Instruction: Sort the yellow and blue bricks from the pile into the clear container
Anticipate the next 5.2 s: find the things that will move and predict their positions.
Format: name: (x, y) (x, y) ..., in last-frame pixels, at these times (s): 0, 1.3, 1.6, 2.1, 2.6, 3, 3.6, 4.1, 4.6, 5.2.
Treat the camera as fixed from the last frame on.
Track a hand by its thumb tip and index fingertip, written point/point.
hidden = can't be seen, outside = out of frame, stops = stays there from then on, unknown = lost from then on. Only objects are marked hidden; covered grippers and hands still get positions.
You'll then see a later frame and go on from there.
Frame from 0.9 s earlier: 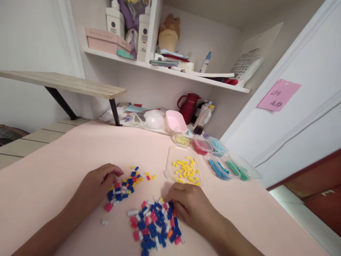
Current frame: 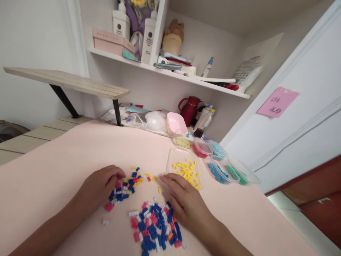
right hand: (170, 195)/(160, 179) (165, 195)/(154, 193) (187, 175)/(180, 166) (153, 210)/(149, 181) (154, 204)/(145, 189) (151, 211)/(142, 196) (186, 176)/(180, 167) (158, 211)/(152, 181) (148, 187)/(142, 184) (174, 177)/(168, 168)

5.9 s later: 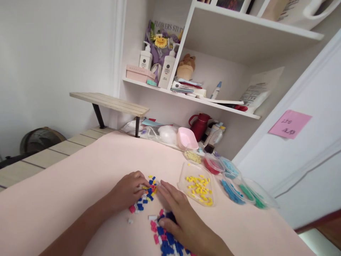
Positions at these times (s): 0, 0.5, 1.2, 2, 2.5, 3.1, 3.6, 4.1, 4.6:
small yellow brick: hidden hidden (158, 201) (163, 196) (163, 196) (160, 196) (163, 196) hidden hidden
left hand: (142, 191)/(150, 190) (143, 187)/(150, 189) (144, 185)/(150, 190) (144, 184)/(149, 189) (144, 184)/(149, 188) (144, 184)/(149, 188) (144, 184)/(149, 188) (141, 177)/(146, 181) (143, 190)/(152, 188)
right hand: (161, 221)/(158, 188) (174, 199)/(167, 196) (165, 217)/(155, 208) (199, 187)/(192, 180) (168, 212)/(161, 202) (170, 211)/(160, 198) (168, 213)/(158, 200) (203, 187)/(197, 180) (170, 211)/(163, 188)

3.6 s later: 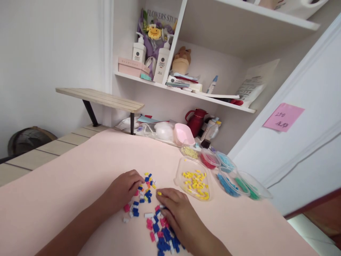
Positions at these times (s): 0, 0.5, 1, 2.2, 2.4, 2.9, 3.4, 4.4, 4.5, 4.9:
small yellow brick: hidden hidden hidden (157, 186) (161, 189) (161, 189) (163, 190) hidden hidden hidden
left hand: (140, 182)/(145, 186) (136, 175)/(142, 179) (139, 188)/(148, 186) (139, 181)/(144, 185) (139, 180)/(144, 185) (140, 179)/(143, 184) (139, 176)/(143, 180) stops
right hand: (165, 211)/(154, 197) (199, 183)/(194, 175) (166, 208)/(159, 186) (162, 203)/(152, 192) (168, 195)/(160, 183) (171, 195)/(163, 184) (164, 192)/(161, 190) (172, 190)/(161, 181) (160, 203)/(149, 186) (167, 194)/(158, 188)

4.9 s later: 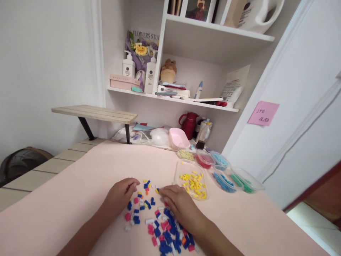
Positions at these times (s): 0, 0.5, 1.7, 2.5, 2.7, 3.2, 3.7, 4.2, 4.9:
small yellow brick: (157, 191) (157, 191) (162, 196) hidden hidden hidden hidden hidden hidden
left hand: (135, 185)/(140, 187) (135, 185)/(140, 187) (136, 185)/(141, 187) (134, 184)/(139, 186) (133, 181)/(137, 183) (130, 182)/(136, 183) (131, 184)/(137, 185) (142, 192)/(149, 192) (110, 175)/(113, 171)
right hand: (165, 199)/(157, 194) (165, 200)/(156, 190) (167, 196)/(163, 198) (180, 188)/(172, 184) (168, 202)/(158, 190) (157, 220)/(144, 201) (166, 202)/(157, 196) (163, 212)/(154, 202) (172, 195)/(164, 193)

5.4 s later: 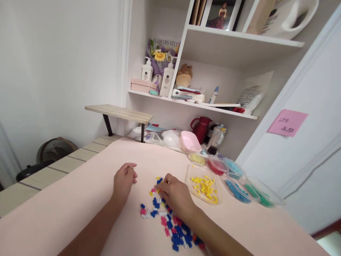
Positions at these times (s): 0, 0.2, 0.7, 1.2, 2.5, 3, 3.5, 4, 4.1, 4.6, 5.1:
small yellow brick: (158, 178) (158, 178) (158, 178) (158, 178) (158, 178) (158, 178) (158, 178) (158, 178) (161, 180) (169, 187) (171, 187)
left hand: (133, 170)/(137, 167) (134, 170)/(138, 168) (135, 169)/(139, 167) (135, 169)/(139, 168) (150, 176)/(154, 172) (146, 182)/(158, 179) (149, 179)/(155, 181) (147, 182)/(158, 183) (147, 181)/(157, 179) (149, 184)/(160, 182) (151, 179)/(157, 183)
right hand: (162, 191)/(156, 190) (161, 191)/(158, 196) (200, 182)/(194, 175) (156, 195)/(147, 194) (174, 187)/(171, 170) (171, 189)/(163, 180) (174, 186)/(168, 183) (174, 186)/(167, 179) (174, 188)/(166, 178) (172, 188)/(167, 183) (176, 189)/(173, 186)

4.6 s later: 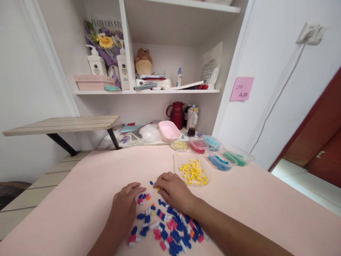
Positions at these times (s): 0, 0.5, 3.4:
right hand: (160, 191)/(153, 188) (164, 190)/(160, 189) (194, 156)/(192, 156)

